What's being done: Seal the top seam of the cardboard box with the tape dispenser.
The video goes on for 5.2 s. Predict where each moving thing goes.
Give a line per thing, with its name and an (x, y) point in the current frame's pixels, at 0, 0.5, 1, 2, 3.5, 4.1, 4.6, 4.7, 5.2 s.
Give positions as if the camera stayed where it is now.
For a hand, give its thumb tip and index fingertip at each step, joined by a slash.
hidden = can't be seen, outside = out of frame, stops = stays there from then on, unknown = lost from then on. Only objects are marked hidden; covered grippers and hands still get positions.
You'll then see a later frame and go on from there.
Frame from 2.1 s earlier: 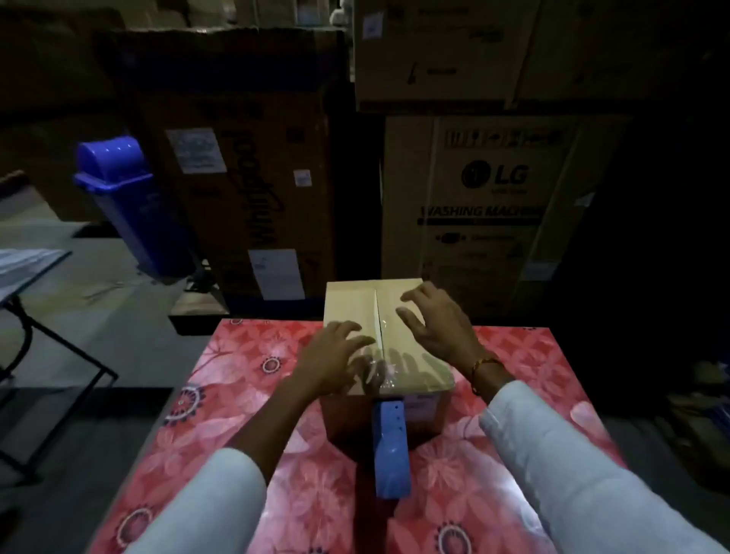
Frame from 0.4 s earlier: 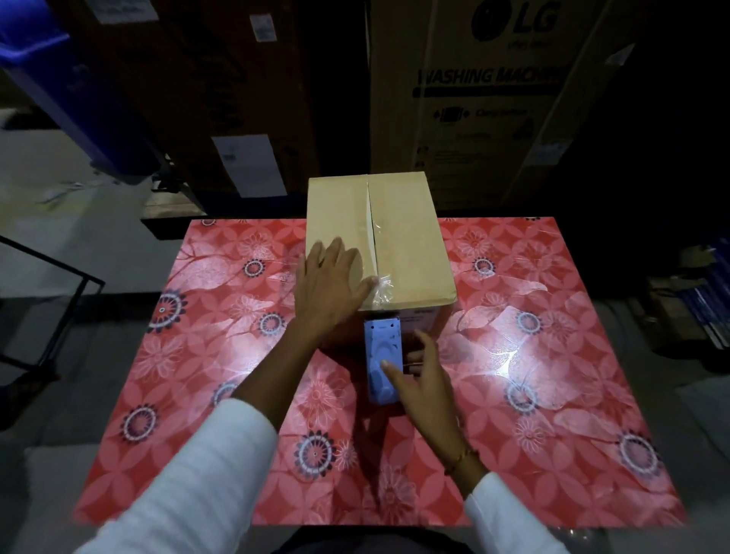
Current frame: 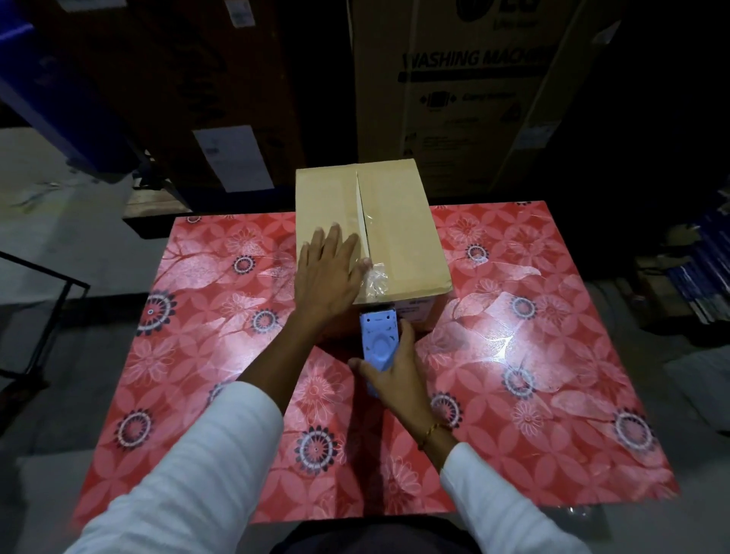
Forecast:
blue tape dispenser with clear tape roll: (380, 350) (379, 362) (380, 375) (383, 400) (383, 415) (409, 438) (483, 417) (492, 414) (527, 387)
left hand: (363, 258)/(352, 234) (363, 271)/(357, 238) (384, 290)/(373, 250) (384, 290)/(374, 251) (384, 291)/(374, 251) (371, 274)/(363, 261) (474, 399)/(464, 394) (480, 393)/(471, 392) (503, 366)/(498, 373)
right hand: (348, 361)/(392, 319) (354, 376)/(391, 343) (355, 386)/(392, 351) (362, 411)/(397, 373) (363, 397)/(397, 392) (418, 400)/(412, 412) (491, 382)/(471, 388) (497, 379)/(483, 387) (534, 356)/(523, 374)

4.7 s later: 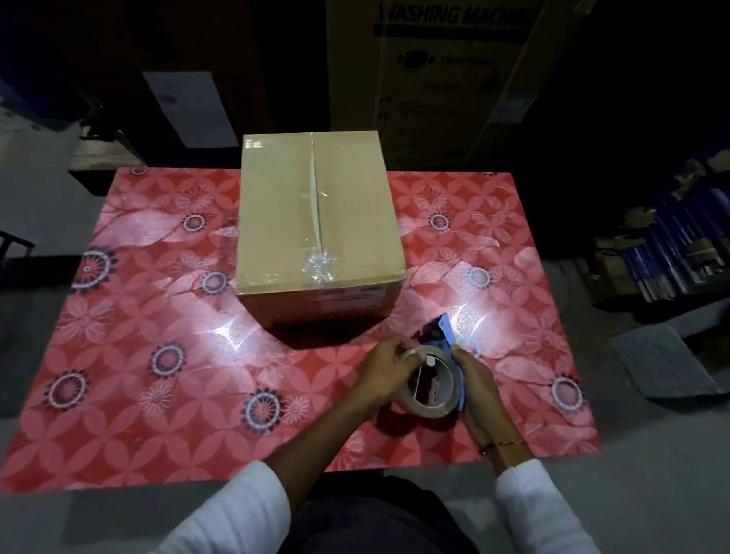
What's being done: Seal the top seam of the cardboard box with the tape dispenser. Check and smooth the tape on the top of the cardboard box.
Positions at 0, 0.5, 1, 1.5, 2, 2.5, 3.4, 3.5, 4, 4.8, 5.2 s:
small cardboard box: (319, 231) (319, 231) (319, 231) (319, 231) (319, 231) (317, 228) (320, 223) (319, 222) (321, 212) (320, 199) (319, 199)
blue tape dispenser with clear tape roll: (432, 375) (473, 350) (470, 358) (453, 351) stops
left hand: (425, 356)/(417, 356) (451, 331)/(447, 338) (407, 322)/(408, 321) (320, 309)/(281, 242) (316, 288)/(281, 236) (304, 293)/(269, 240) (273, 164)/(237, 153) (273, 158)/(233, 153) (270, 138)/(232, 143) (303, 159)/(261, 120) (301, 142)/(262, 118)
right hand: (443, 343)/(430, 352) (482, 323)/(471, 340) (447, 304)/(449, 288) (331, 293)/(343, 267) (332, 282)/(343, 265) (340, 283)/(346, 260) (325, 179)/(340, 160) (328, 178)/(339, 159) (325, 168)/(342, 147) (325, 131)/(340, 128) (316, 158)/(347, 132)

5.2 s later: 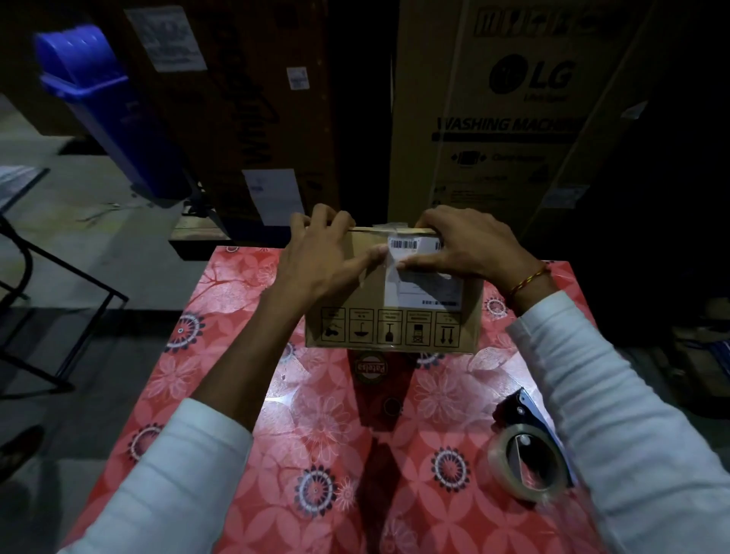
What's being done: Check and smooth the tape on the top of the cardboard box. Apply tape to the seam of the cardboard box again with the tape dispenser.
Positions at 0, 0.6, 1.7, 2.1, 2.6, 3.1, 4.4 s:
blue tape dispenser with clear tape roll: (528, 451) (528, 451) (528, 451) (528, 451) (528, 451) (528, 451) (534, 334)
left hand: (385, 247)/(351, 224) (391, 256)/(353, 223) (380, 243)/(383, 214) (380, 256)/(379, 240) (362, 343)/(361, 299) (369, 331)/(367, 320) (438, 285)/(439, 294)
right hand: (396, 260)/(421, 235) (402, 254)/(420, 236) (414, 241)/(403, 211) (408, 261)/(399, 242) (417, 338)/(414, 307) (440, 323)/(437, 316) (509, 327)/(502, 316)

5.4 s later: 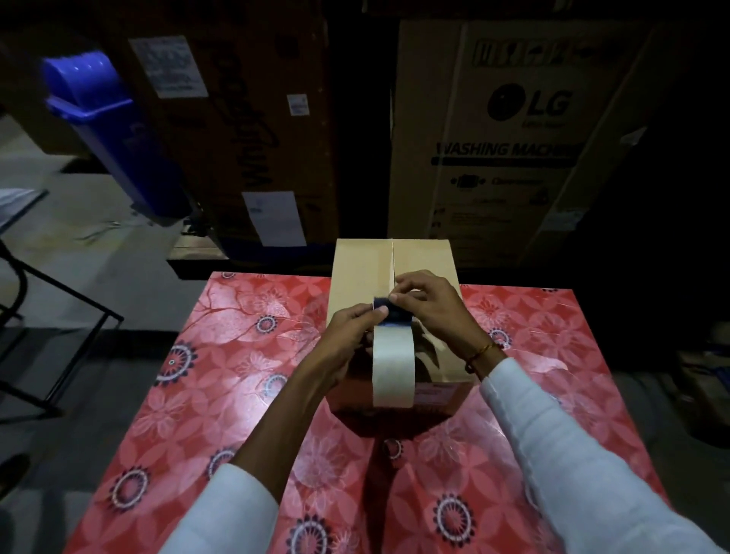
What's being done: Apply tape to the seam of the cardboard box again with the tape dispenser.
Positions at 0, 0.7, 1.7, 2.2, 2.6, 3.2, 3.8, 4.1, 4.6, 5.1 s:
blue tape dispenser with clear tape roll: (394, 354) (397, 333) (399, 322) (400, 325) stops
left hand: (385, 308)/(392, 313) (398, 300)/(405, 304) (390, 280)/(393, 286) (393, 283)/(395, 290) (398, 286)/(396, 291) (389, 286)/(392, 291) (389, 287)/(394, 291) (381, 282)/(395, 288) (401, 283)/(402, 293) (398, 287)/(396, 298)
right hand: (392, 296)/(391, 298) (394, 272)/(398, 280) (398, 278)/(397, 263) (414, 290)/(414, 287) (414, 287)/(414, 288) (416, 289)/(414, 288) (418, 291)/(412, 293) stops

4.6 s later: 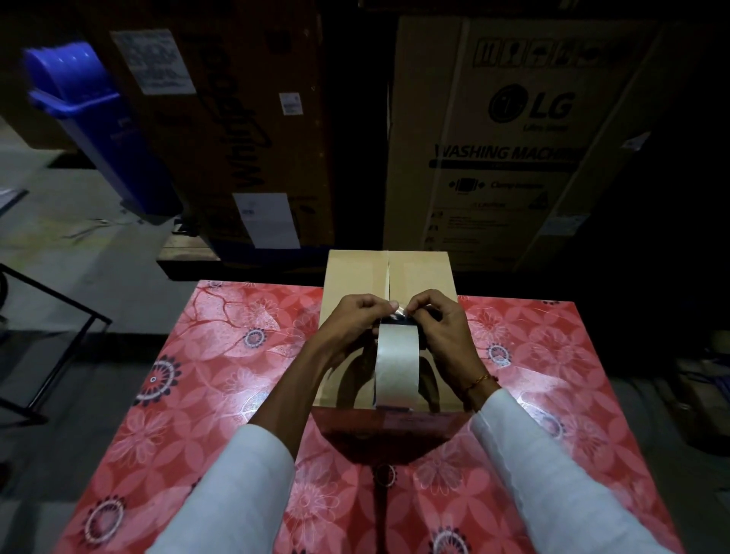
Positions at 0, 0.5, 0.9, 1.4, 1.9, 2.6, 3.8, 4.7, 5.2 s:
blue tape dispenser with clear tape roll: (397, 359) (398, 359) (400, 359) (398, 358) (402, 360) (400, 360) (400, 359) (451, 374) (570, 444)
left hand: (397, 304)/(397, 313) (393, 306)/(391, 317) (394, 307)/(394, 313) (389, 305)/(391, 310) (396, 303)/(395, 310) (402, 307)/(401, 314) (389, 302)/(395, 311) (435, 319)/(420, 322) (573, 427)/(568, 412)
right hand: (414, 310)/(408, 312) (417, 313)/(409, 314) (411, 307)/(423, 298) (397, 299)/(393, 304) (405, 299)/(399, 311) (409, 303)/(404, 313) (409, 300)/(402, 309) (460, 362)/(462, 332) (568, 433)/(569, 408)

